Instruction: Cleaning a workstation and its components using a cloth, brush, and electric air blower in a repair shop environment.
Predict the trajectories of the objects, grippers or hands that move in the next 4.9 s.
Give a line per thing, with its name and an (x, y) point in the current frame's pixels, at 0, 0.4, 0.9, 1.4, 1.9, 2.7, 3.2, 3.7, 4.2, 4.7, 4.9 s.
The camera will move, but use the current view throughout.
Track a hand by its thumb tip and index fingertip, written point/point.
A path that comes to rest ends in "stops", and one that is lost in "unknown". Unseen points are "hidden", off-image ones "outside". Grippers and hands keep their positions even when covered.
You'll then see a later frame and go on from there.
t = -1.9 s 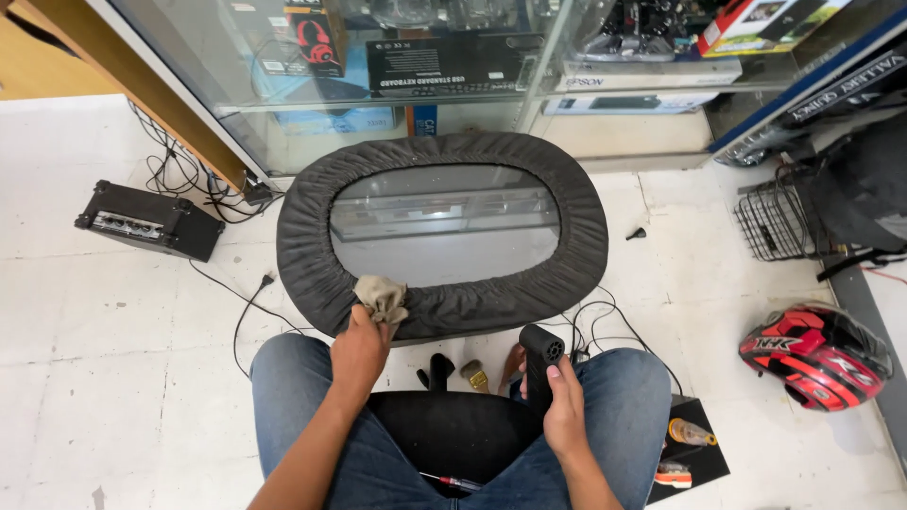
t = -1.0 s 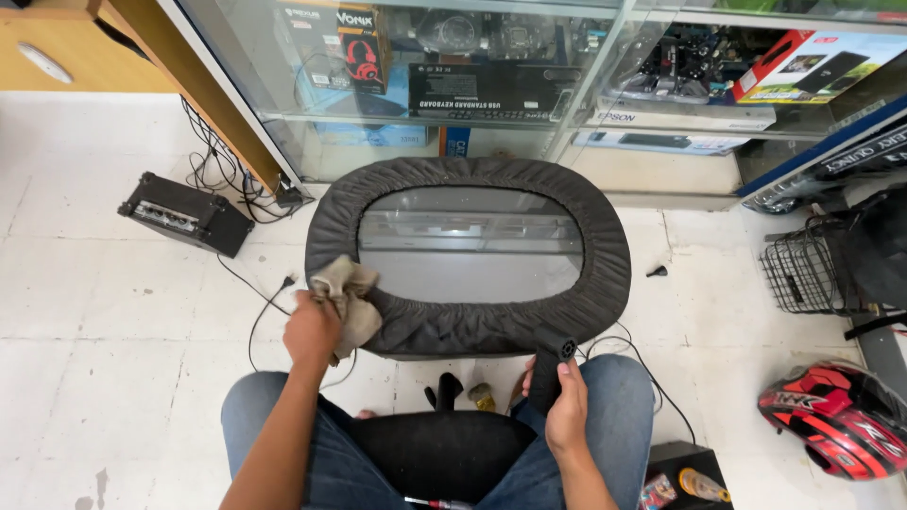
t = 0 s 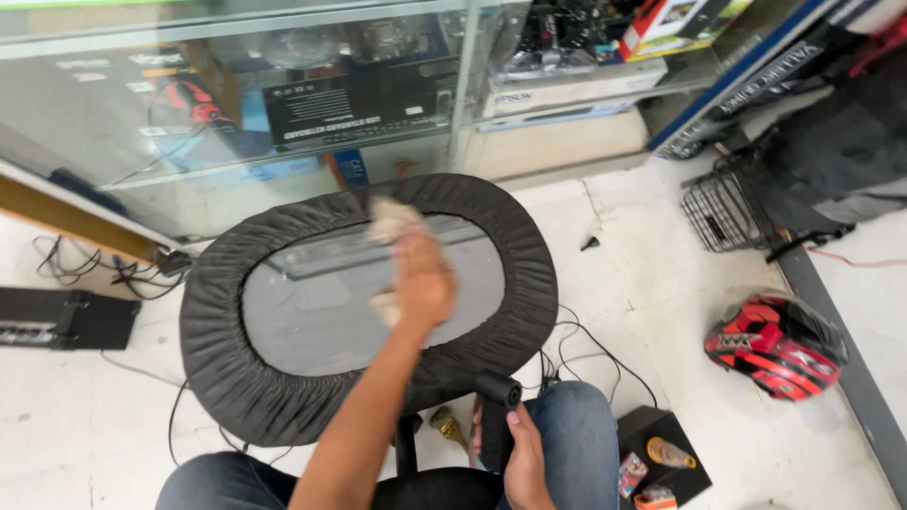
beige cleaning cloth: (393, 234) (378, 213) (347, 313) (395, 235) (328, 312) (270, 318) (436, 271) (267, 306) (459, 243) (278, 329) (269, 294)
black handheld air blower: (496, 414) (492, 413) (499, 416) (487, 418) (503, 420) (514, 386) (546, 295) (532, 298) (546, 293) (551, 318) (540, 327)
left hand: (447, 272)/(430, 235) (376, 270)/(379, 230) (364, 376)/(367, 338) (390, 277)/(403, 238) (325, 350)/(339, 321) (256, 319)/(254, 302) (455, 264)/(459, 244) (252, 298)/(242, 299) (480, 266)/(475, 248) (291, 343)/(271, 347) (277, 288)/(260, 281)
right hand: (510, 408)/(479, 408) (507, 405)/(479, 404) (514, 409)/(484, 407) (503, 411)/(471, 410) (519, 425)/(489, 407) (526, 394)/(503, 374) (539, 297)/(539, 298) (524, 299)/(525, 299) (535, 297)/(536, 297) (542, 318)/(541, 316) (527, 330)/(527, 334)

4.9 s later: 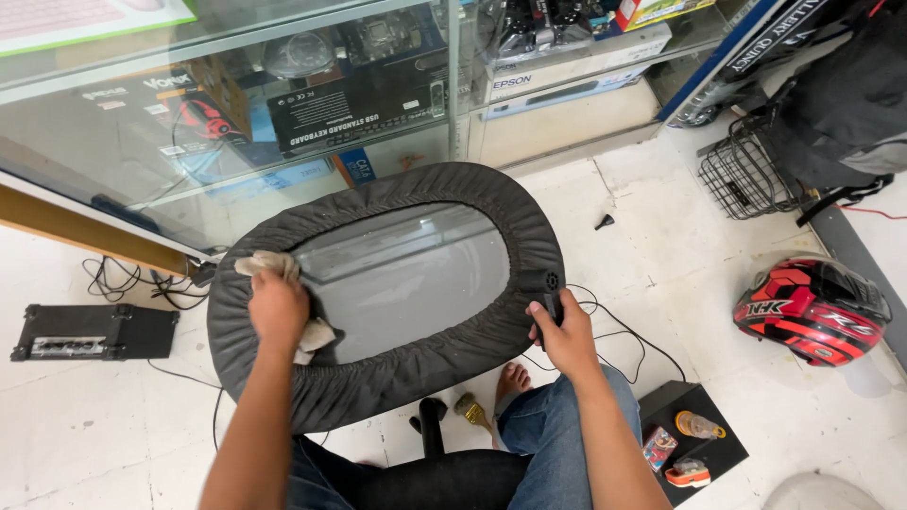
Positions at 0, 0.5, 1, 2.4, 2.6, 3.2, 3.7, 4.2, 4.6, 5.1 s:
beige cleaning cloth: (288, 290) (429, 274) (263, 300) (352, 342) (351, 199) (468, 240) (421, 365) (206, 406) (246, 238) (184, 268)
black handheld air blower: (546, 297) (552, 272) (544, 283) (544, 270) (568, 266) (588, 263) (593, 272) (587, 276) (503, 287) (470, 298)
left hand: (295, 284)/(279, 279) (497, 263)/(489, 247) (308, 260)/(302, 256) (393, 270)/(389, 264) (344, 190)/(328, 187) (541, 243)/(540, 243) (433, 405)/(436, 385) (115, 366)/(127, 369) (240, 253)/(238, 258) (185, 274)/(186, 280)
right hand: (533, 302)/(533, 307) (542, 280)/(541, 282) (536, 286)/(536, 288) (536, 271)/(534, 274) (561, 268)/(557, 270) (585, 262)/(583, 260) (587, 272)/(586, 275) (581, 271)/(581, 271) (508, 280)/(492, 283) (466, 305)/(463, 308)

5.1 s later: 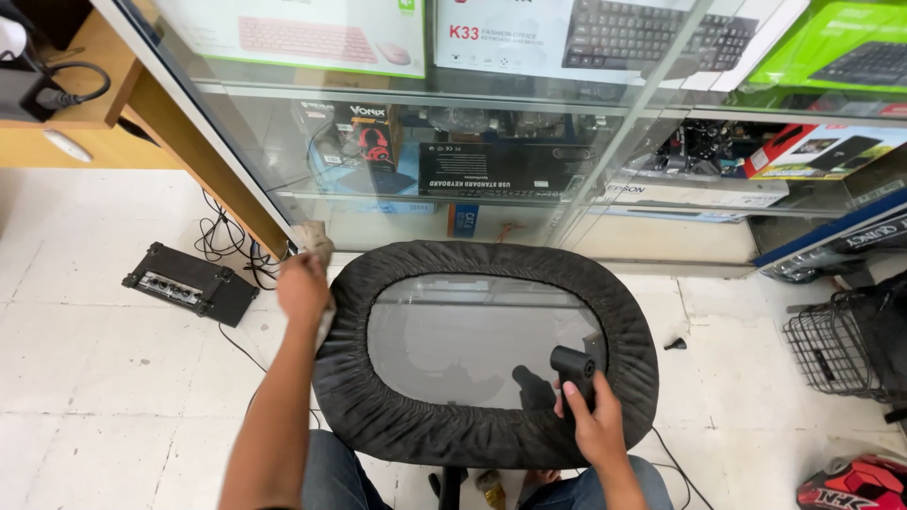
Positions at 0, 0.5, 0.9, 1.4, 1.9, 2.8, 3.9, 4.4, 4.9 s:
beige cleaning cloth: (315, 258) (357, 285) (439, 279) (574, 323) (397, 430) (517, 452) (420, 313) (516, 303) (420, 330)
black handheld air blower: (574, 377) (576, 370) (630, 366) (700, 402) (684, 416) (531, 430) (684, 465) (668, 435) (662, 449)
left hand: (315, 264)/(310, 268) (364, 281)/(365, 286) (520, 254)/(512, 259) (634, 383)/(627, 381) (414, 468)/(412, 466) (514, 487)/(509, 480) (483, 297)/(487, 281) (517, 322)/(523, 316) (421, 353)/(413, 342)
right hand: (570, 382)/(563, 384) (574, 376)/(566, 379) (629, 368)/(620, 366) (703, 399)/(691, 399) (684, 414)/(676, 416) (521, 443)/(531, 441) (680, 456)/(668, 455) (669, 428)/(652, 431) (662, 445)/(644, 444)

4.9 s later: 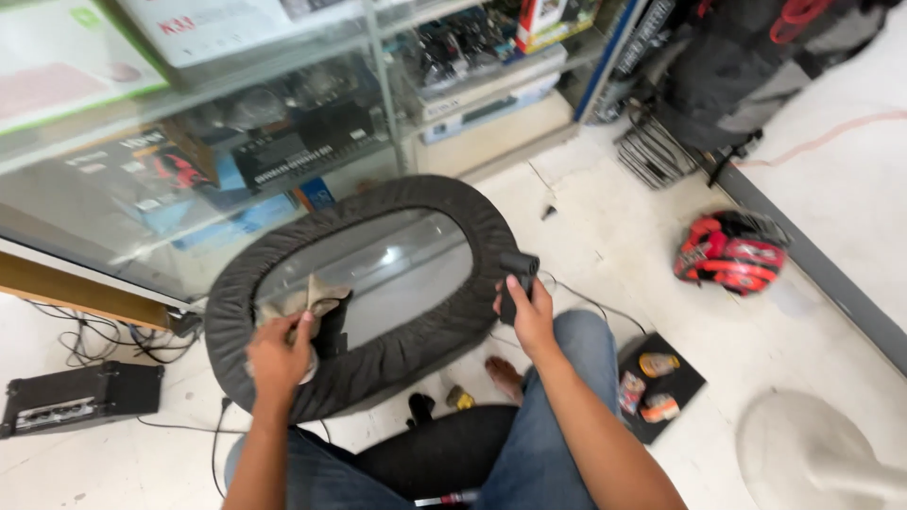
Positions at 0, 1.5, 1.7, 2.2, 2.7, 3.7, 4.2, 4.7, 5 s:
beige cleaning cloth: (300, 305) (278, 355) stops
black handheld air blower: (514, 282) (427, 332) (410, 337) (408, 331) (439, 294) (387, 295) stops
screwdriver with clear and red handle: (445, 499) (445, 499) (436, 496) (411, 487) (366, 320) stops
left hand: (310, 322)/(300, 317) (378, 430)/(366, 398) (452, 482)/(461, 469) (414, 442)/(418, 441) (368, 299)/(352, 305) (354, 355)/(346, 370) (360, 367)/(355, 377) (384, 477)/(384, 470) (399, 497)/(397, 478)
right hand: (512, 279)/(503, 287) (435, 344)/(428, 319) (421, 351)/(412, 323) (418, 350)/(414, 318) (428, 314)/(452, 288) (503, 302)/(507, 299) (473, 424)/(480, 421) (499, 441)/(511, 450) (507, 442)/(518, 456)

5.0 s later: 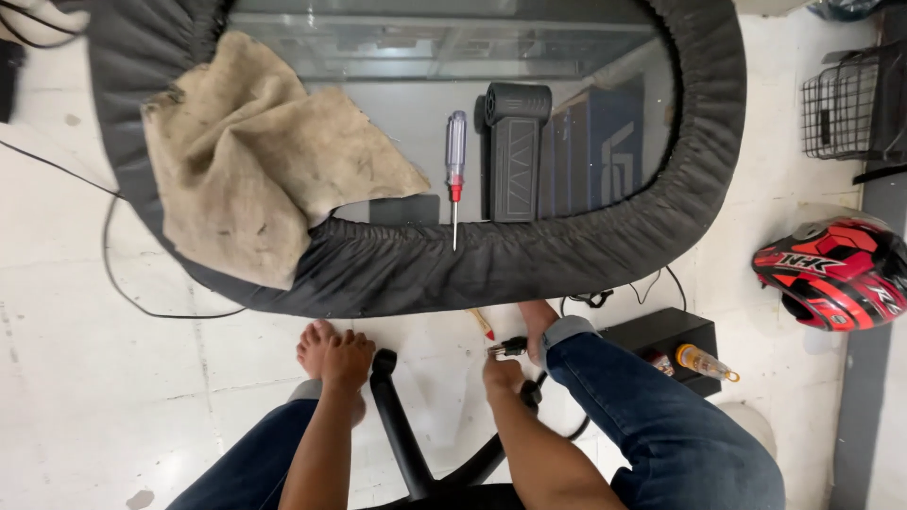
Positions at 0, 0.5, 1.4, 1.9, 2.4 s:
yellow paintbrush with wooden handle: (482, 324) (513, 275) (625, 93) (622, 110) (615, 139)
small thin black brush: hidden hidden (372, 347) (319, 367) (583, 241)
left hand: (353, 369)/(356, 344) (324, 349)/(322, 337) (343, 342)/(343, 350) (322, 372)/(278, 381) (568, 275)/(539, 297)
right hand: (490, 354)/(493, 370) (470, 334)/(481, 336) (613, 181)/(630, 154) (576, 176)/(612, 144) (657, 206)/(634, 193)

